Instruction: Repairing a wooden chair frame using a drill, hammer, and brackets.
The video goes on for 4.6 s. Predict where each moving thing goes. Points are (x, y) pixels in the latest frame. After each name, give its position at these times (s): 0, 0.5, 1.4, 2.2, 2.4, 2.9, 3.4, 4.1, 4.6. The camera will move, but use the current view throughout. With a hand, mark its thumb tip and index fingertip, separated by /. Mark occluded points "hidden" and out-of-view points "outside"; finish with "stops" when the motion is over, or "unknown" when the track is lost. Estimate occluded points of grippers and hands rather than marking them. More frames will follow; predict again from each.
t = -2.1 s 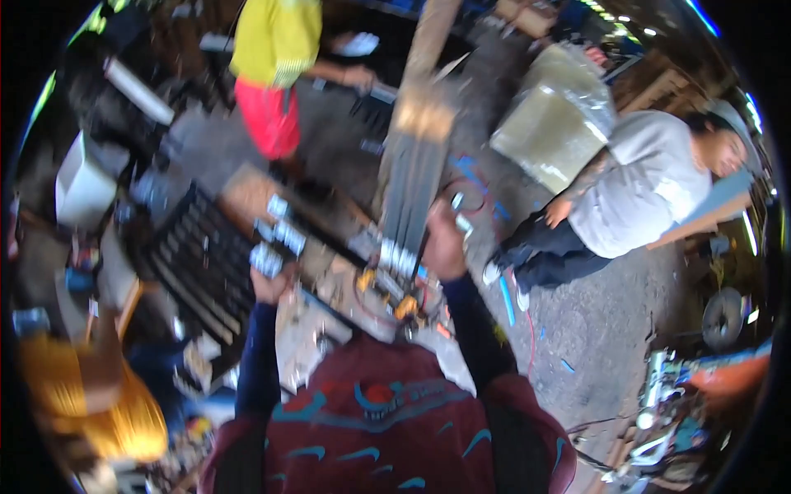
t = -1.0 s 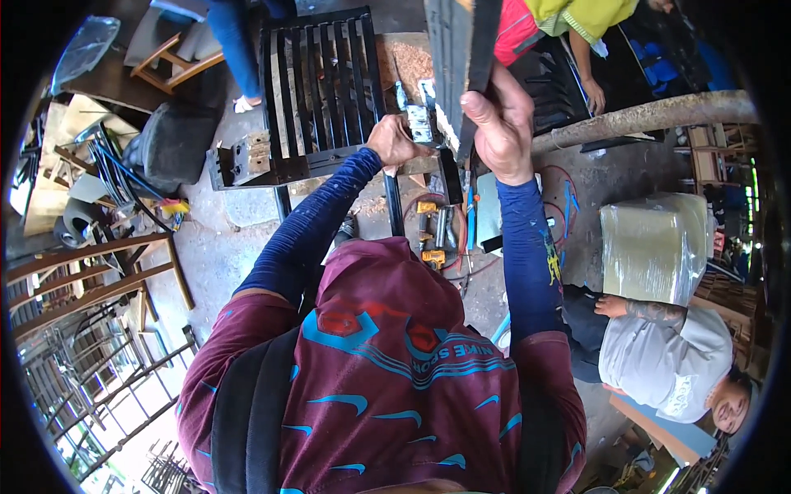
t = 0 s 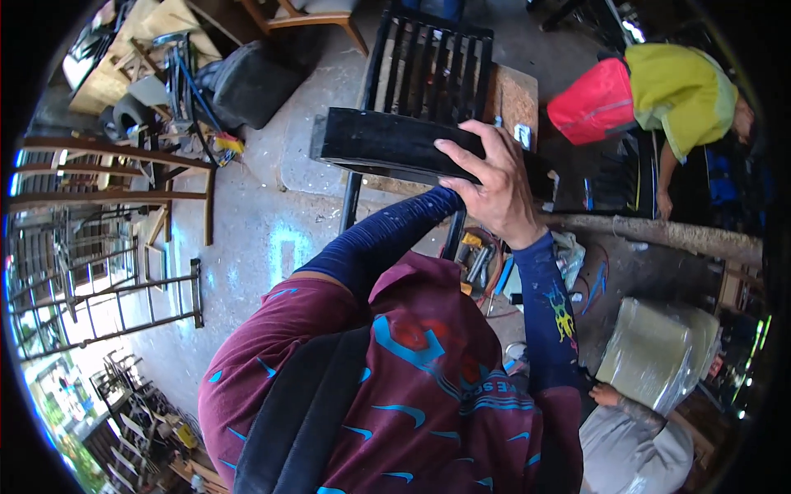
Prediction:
black slatted wooden chair frame: (426, 96) (441, 103) (430, 123) (433, 117) (436, 115) (437, 115) (426, 125) (444, 98) (445, 97)
curved black grooved wooden rail: (420, 148) (423, 153) (646, 180) (658, 207) (661, 218) (646, 190) (566, 133) (440, 149) (435, 148)
left hand: (515, 213)/(510, 193) (501, 204)/(500, 184) (508, 200)/(511, 181) (513, 204)/(506, 186) (513, 204)/(506, 187) (511, 204)/(512, 187) (517, 206)/(516, 185) (507, 202)/(512, 182) (507, 198)/(514, 179)
right hand: (450, 181)/(443, 144) (452, 185)/(452, 143) (640, 193)/(645, 163) (646, 223)/(647, 192) (651, 234)/(655, 201) (609, 211)/(635, 177) (544, 175)/(573, 122) (464, 183)/(460, 146) (469, 189)/(479, 142)

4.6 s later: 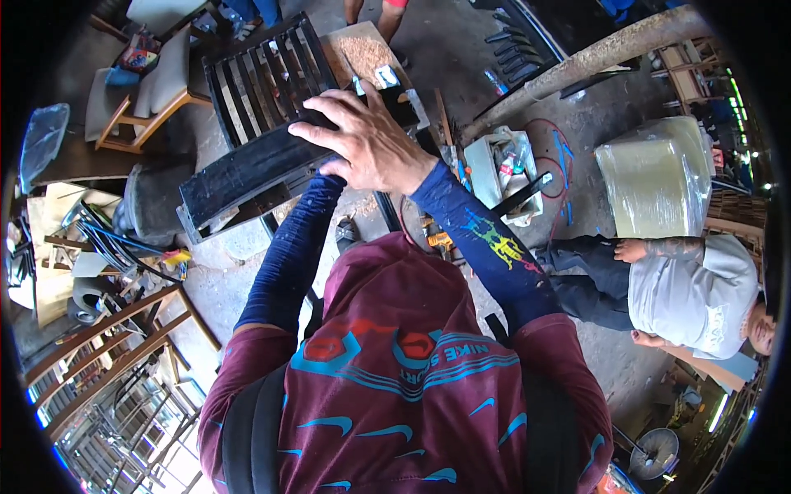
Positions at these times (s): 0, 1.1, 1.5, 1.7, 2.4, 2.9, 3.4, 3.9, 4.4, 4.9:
black slatted wooden chair frame: (274, 105) (279, 103) (278, 102) (277, 101) (280, 105) (281, 101) (294, 90) stops
curved black grooved wooden rail: (287, 156) (301, 148) (299, 151) (296, 150) (301, 146) stops
glossy black wooden chair leg: (393, 89) (393, 89) (393, 89) (393, 89) (393, 89) (393, 89) (393, 89) (412, 122) (450, 141) (441, 158)
left hand: (391, 143)/(386, 122) (397, 139)/(399, 104) (396, 149)/(388, 115) (401, 150)/(389, 122) (398, 152)/(401, 134) (401, 150)/(395, 137) (387, 147)/(383, 146) (341, 155)/(352, 151) (372, 152)/(380, 139) (380, 154)/(385, 135)
right hand: (330, 168)/(297, 127) (385, 137)/(359, 94) (390, 136)/(362, 94) (390, 138)/(362, 93) (401, 128)/(372, 94) (410, 115)/(395, 73) (406, 148)/(405, 136) (413, 145)/(431, 134) (446, 197)/(470, 179) (467, 243)/(487, 210)

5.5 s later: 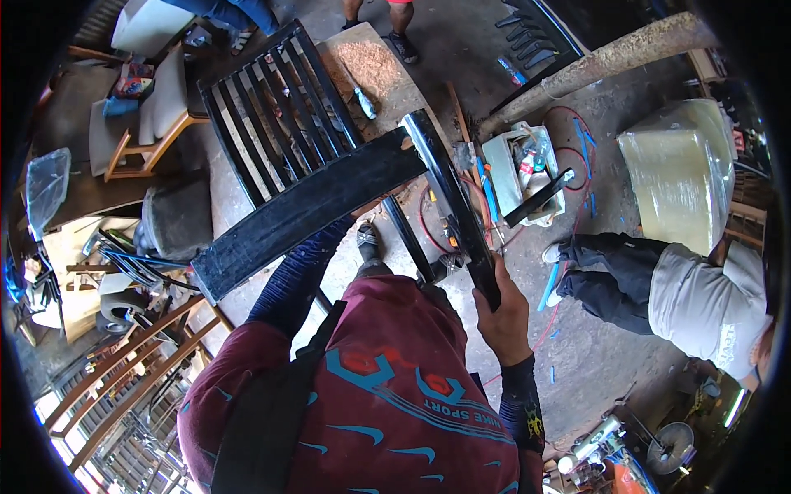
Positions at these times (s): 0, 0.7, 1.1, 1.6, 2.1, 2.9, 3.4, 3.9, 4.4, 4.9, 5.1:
black slatted wooden chair frame: (282, 130) (280, 143) (306, 200) (299, 192) (301, 197) (280, 144) (292, 103) (306, 37) (303, 86) (294, 100) (285, 107)
glossy black wooden chair leg: (455, 204) (470, 234) (473, 249) (472, 235) (469, 236) (469, 238) (491, 246) (486, 235) (486, 239) (495, 245) (493, 242)
left hand: (383, 183)/(391, 165) (404, 173)/(411, 163) (414, 173)/(397, 144) (417, 169)/(403, 141) (400, 165)/(398, 136) (420, 173)/(403, 157) (394, 154)/(398, 180) (426, 139)/(421, 164) (396, 144)/(394, 167) (381, 146)/(382, 176) (393, 157)/(390, 176)
right hand: (479, 291)/(498, 251) (485, 282)/(500, 237) (480, 278)/(497, 233) (484, 280)/(494, 236) (487, 276)/(499, 223) (476, 271)/(490, 221) (462, 267)/(483, 218) (456, 260)/(474, 209) (459, 258)/(477, 208) (464, 262)/(484, 212) (465, 267)/(481, 215)

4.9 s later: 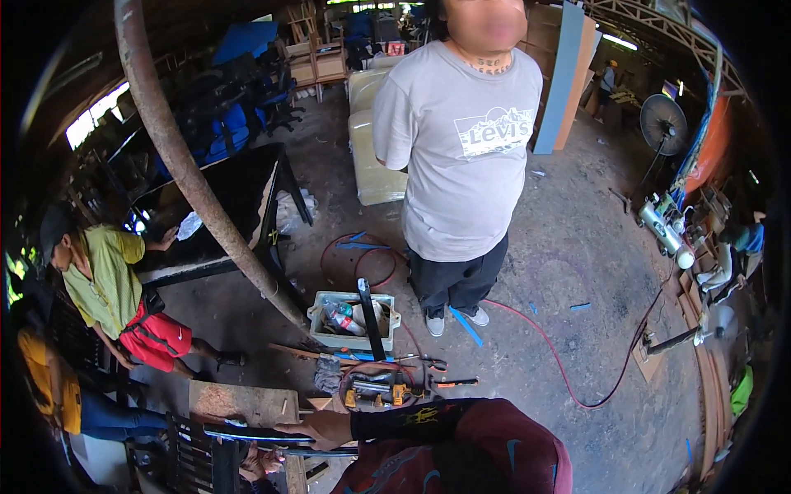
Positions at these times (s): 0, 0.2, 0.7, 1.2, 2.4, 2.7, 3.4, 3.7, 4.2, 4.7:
black slatted wooden chair frame: (195, 459) (193, 466) (203, 486) (213, 485) (211, 480) (208, 484) (213, 485) (215, 485) (225, 486) (233, 488)
glossy black wooden chair leg: (269, 436) (267, 436) (266, 433) (284, 433) (282, 434) (274, 432) (285, 434) (286, 434) (272, 432) (288, 421)
left hand: (249, 439)/(275, 448) (252, 439)/(273, 444) (257, 440)/(257, 437) (262, 432)/(271, 440) (258, 434)/(253, 424) (251, 431)/(249, 427) (262, 431)/(265, 433) (266, 431)/(264, 430) (261, 435)/(255, 427) (244, 435)/(238, 429)
right hand: (315, 444)/(273, 423) (318, 446)/(276, 424) (317, 440)/(283, 421) (319, 441)/(281, 420) (318, 441)/(283, 420) (313, 438)/(281, 417) (318, 440)/(278, 416) (312, 442)/(275, 416) (296, 441)/(261, 419) (309, 443)/(286, 414)

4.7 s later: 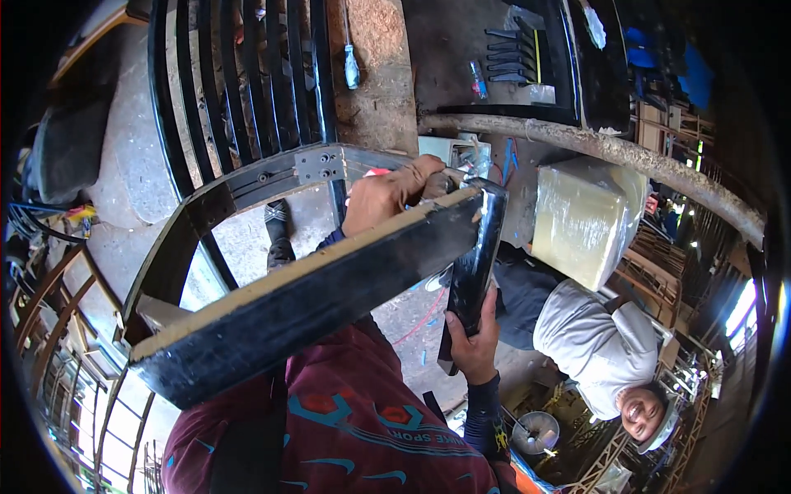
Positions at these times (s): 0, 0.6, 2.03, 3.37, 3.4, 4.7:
black slatted wooden chair frame: (253, 136) (245, 135) (275, 215) (273, 106) stops
glossy black wooden chair leg: (472, 274) (474, 274) (470, 301) (461, 292) (461, 291) (408, 147)
left hand: (440, 199)/(437, 173) (446, 207)/(443, 165) (431, 208)/(409, 182) (420, 190)/(401, 184) (420, 191)/(399, 181) (373, 200)/(379, 187)
right hand: (451, 313)/(487, 278) (455, 305)/(491, 273) (454, 291)/(490, 254) (447, 290)/(487, 255) (447, 290)/(486, 254) (397, 131)/(420, 121)

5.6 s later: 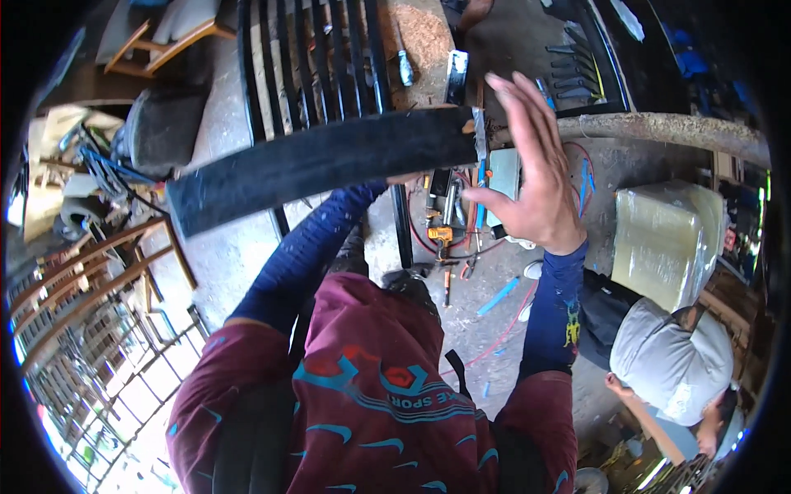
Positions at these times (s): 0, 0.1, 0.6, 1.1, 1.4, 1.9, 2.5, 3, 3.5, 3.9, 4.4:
black slatted wooden chair frame: (319, 99) (311, 95) (309, 141) (313, 91) (319, 75) (322, 87) (319, 110) (309, 115) (303, 109) (302, 99) (269, 108)
curved black grooved wooden rail: (328, 161) (328, 161) (274, 145) (480, 21) (434, 45) (417, 35) stops
left hand: (435, 156)/(440, 142) (439, 149)/(442, 134) (447, 143)/(450, 123) (446, 152)/(454, 120) (443, 157)/(452, 126) (443, 154)/(454, 121) (439, 165)/(438, 133) (445, 162)/(441, 131) (230, 166)/(229, 165) (271, 117)/(271, 124) (204, 110)/(204, 116)
right hand: (483, 185)/(500, 91) (444, 201)/(436, 92) (388, 151)/(360, 83) (500, 53)/(498, 44) (448, 48)/(445, 45) (456, 60)/(452, 51) (457, 167)/(447, 105) (467, 152)/(457, 112) (470, 157)/(459, 112) (485, 165)/(472, 116) (468, 185)/(463, 141)

